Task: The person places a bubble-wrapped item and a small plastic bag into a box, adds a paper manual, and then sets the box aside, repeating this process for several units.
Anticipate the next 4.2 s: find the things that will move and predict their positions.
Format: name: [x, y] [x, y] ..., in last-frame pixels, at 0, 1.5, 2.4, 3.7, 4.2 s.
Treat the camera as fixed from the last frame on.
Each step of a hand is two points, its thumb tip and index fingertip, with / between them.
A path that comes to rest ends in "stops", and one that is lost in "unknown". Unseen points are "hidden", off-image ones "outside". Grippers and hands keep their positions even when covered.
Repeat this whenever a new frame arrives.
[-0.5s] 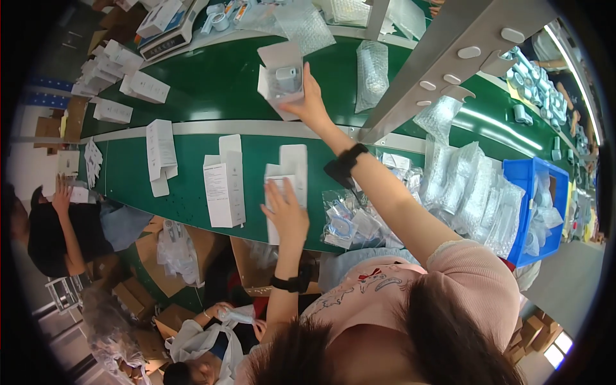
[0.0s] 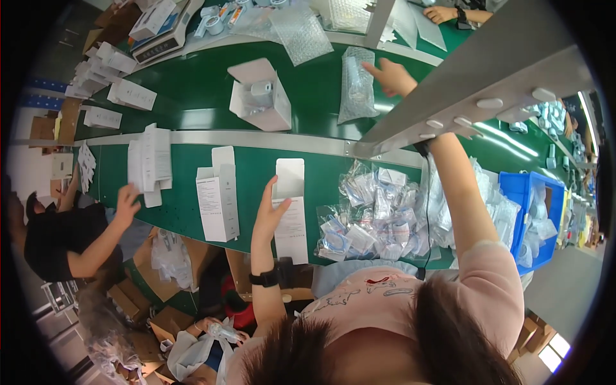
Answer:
white cardboard box: [290, 216] [300, 178] [309, 176] [317, 171] [409, 168]
bubble-wrapped item: [357, 85] [298, 172] [307, 166] [310, 175] hidden
small plastic accessory bag: hidden [380, 184] [332, 190] hidden hidden
left hand: [289, 206]/[272, 182] [322, 198]/[287, 193] [300, 182]/[294, 183] [279, 166]/[276, 166] [298, 118]/[286, 102]
right hand: [358, 72]/[371, 66] [365, 185]/[367, 170] [352, 190]/[339, 185] [330, 195]/[329, 177] [413, 220]/[417, 181]

